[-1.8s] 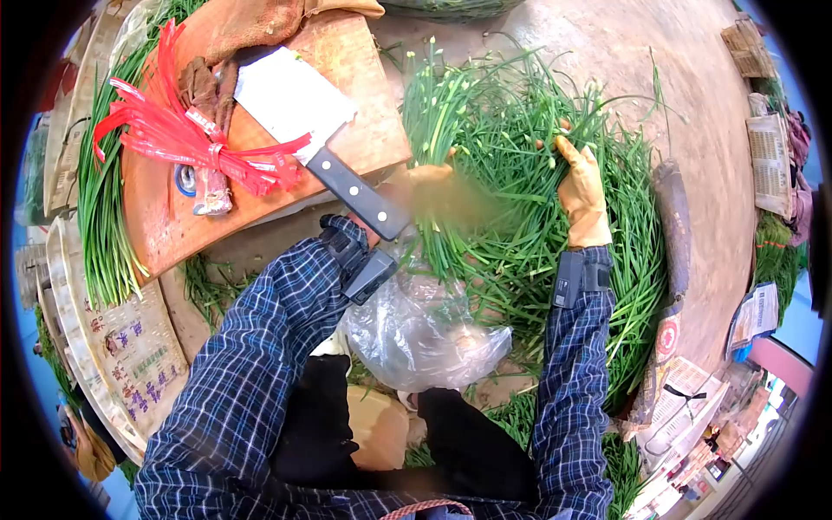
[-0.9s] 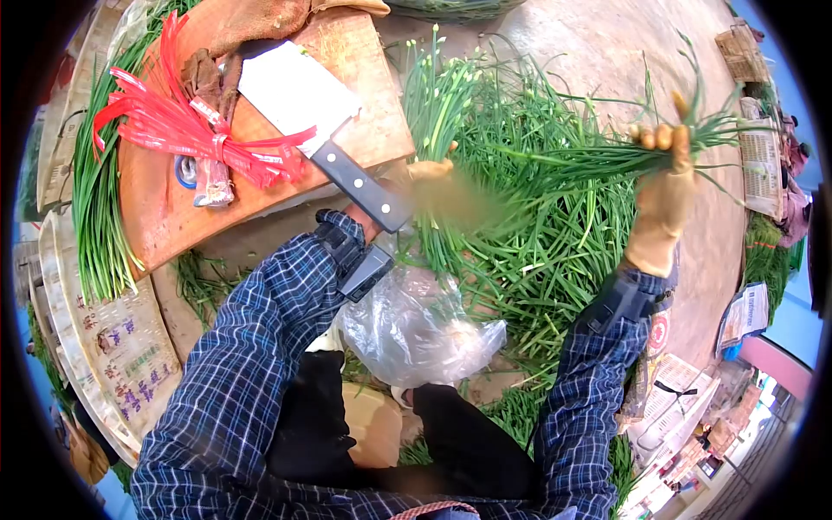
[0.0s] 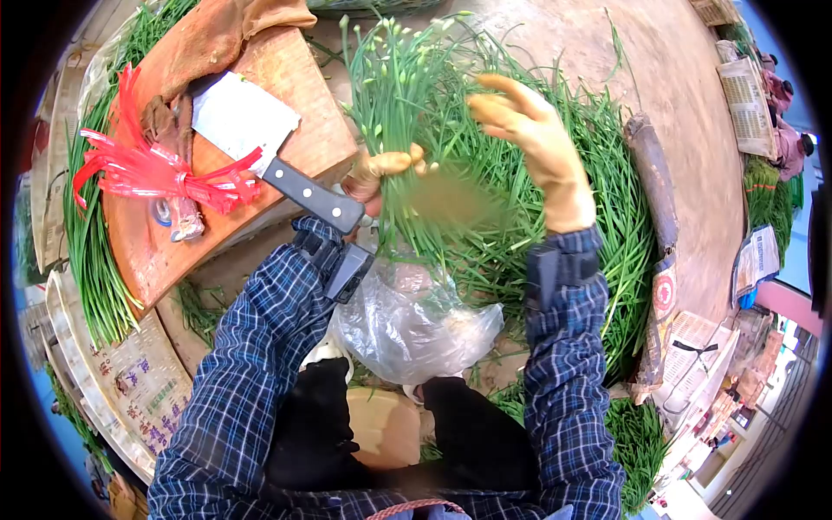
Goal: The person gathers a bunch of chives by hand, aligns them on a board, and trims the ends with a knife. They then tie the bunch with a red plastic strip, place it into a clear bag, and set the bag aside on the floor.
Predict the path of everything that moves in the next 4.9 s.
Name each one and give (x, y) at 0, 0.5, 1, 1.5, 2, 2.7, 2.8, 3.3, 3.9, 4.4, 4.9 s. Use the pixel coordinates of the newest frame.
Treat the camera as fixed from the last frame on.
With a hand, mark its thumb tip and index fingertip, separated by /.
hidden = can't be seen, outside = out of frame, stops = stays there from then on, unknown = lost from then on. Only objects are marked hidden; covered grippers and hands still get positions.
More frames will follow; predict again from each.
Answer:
bunch of flowering chives: (394, 143) (435, 156) (515, 189) (681, 416) (597, 268) (580, 241) (598, 245) (602, 251) (621, 234) (610, 231) (613, 226)
left hand: (406, 163)/(422, 141) (440, 187)/(476, 121) (502, 212)/(561, 104) outside/(777, 218) (694, 227)/(683, 129) (672, 181)/(677, 78) (691, 213)/(687, 83) (677, 213)/(665, 143) (648, 194)/(644, 185) (642, 174)/(639, 174) (638, 170)/(630, 168)
right hand: (485, 108)/(483, 81) (478, 208)/(467, 180) (548, 215)/(564, 182) (727, 410)/(702, 287) (628, 347)/(614, 292) (645, 305)/(661, 253) (660, 365)/(725, 282) (605, 358)/(607, 309) (627, 296)/(627, 265) (629, 357)/(603, 352) (652, 387)/(623, 391)

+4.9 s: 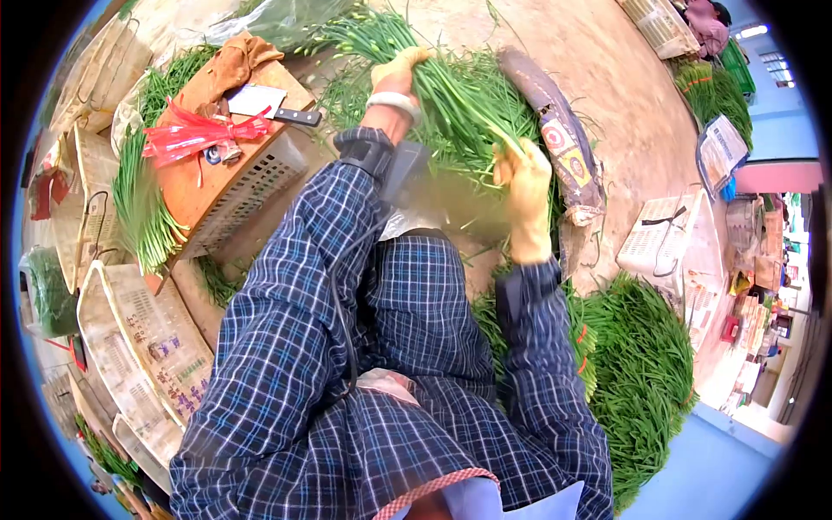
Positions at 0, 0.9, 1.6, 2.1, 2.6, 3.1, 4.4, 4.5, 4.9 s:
bunch of flowering chives: (433, 78) (435, 77) (409, 62) (417, 63) (422, 65) (435, 74) (427, 80) (423, 79) (413, 82)
left hand: (422, 48)/(424, 52) (425, 48)/(428, 49) (388, 34)/(389, 40) (405, 31)/(407, 38) (406, 40)/(408, 44) (420, 47)/(422, 52) (427, 52)/(436, 49) (421, 51)/(427, 47) (412, 56)/(418, 46)
right hand: (515, 139)/(500, 154) (505, 157)/(498, 165) (511, 201)/(523, 191) (456, 139)/(452, 134) (504, 171)/(489, 173) (519, 145)/(509, 142) (556, 166)/(544, 168) (562, 177)/(552, 175) (569, 187)/(560, 180)

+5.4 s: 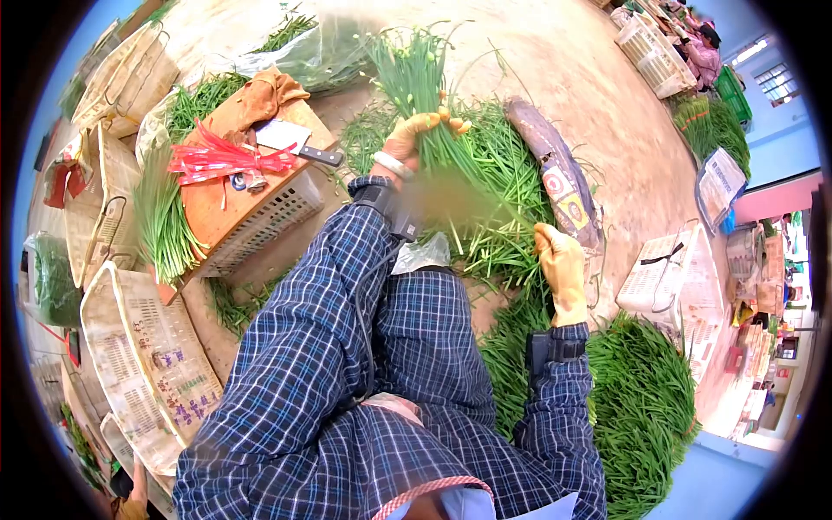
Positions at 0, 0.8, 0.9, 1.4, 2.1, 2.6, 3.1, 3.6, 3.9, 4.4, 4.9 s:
bunch of flowering chives: (432, 134) (453, 144) (459, 147) (437, 138) (431, 119) (390, 98) (354, 100) (428, 148) (434, 133) stops
few thin chive stalks: hidden hidden hidden hidden hidden (537, 200) (522, 273) (528, 258) (525, 262) (511, 283) (529, 334)
left hand: (434, 118)/(445, 97) (464, 137)/(471, 117) (472, 142)/(482, 120) (437, 118)/(452, 94) (423, 91)/(434, 75) (370, 72)/(390, 49) (346, 74)/(356, 50) (435, 135)/(441, 134) (435, 133)/(457, 123) (449, 131)/(440, 117) (443, 136)/(432, 122)
right hand: (537, 238)/(539, 229) (503, 167)/(502, 169) (505, 169)/(502, 173) (528, 239)/(529, 239) (451, 211)/(447, 207) (538, 220)/(543, 212) (523, 306)/(525, 297) (530, 303)/(524, 293) (533, 309)/(526, 300) (524, 322)/(524, 309) (541, 382)/(535, 371)

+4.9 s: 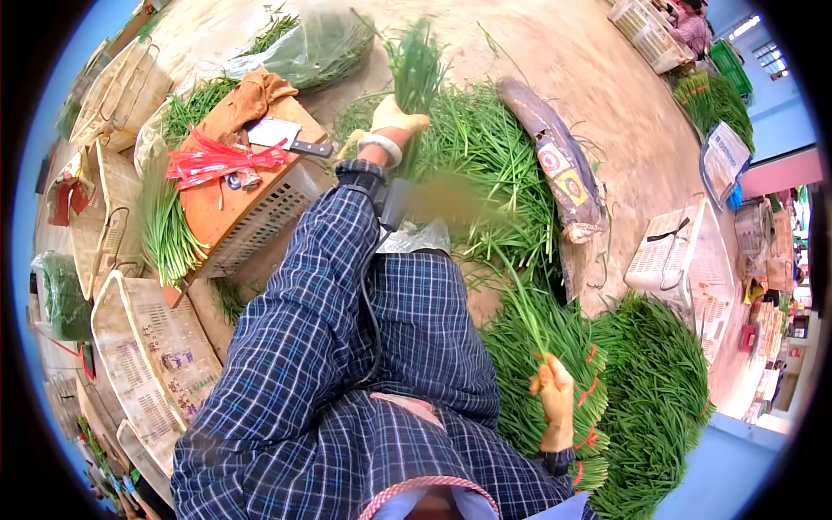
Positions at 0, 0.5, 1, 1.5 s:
bunch of flowering chives: (415, 114) (394, 99) (398, 160) (387, 235)
left hand: (427, 119)/(416, 106) (415, 96)/(416, 81) (414, 179)/(410, 161) (385, 221)/(391, 222)
right hand: (542, 365)/(536, 355) (493, 278)/(497, 266) (402, 252)/(392, 248) (406, 279)/(403, 282)

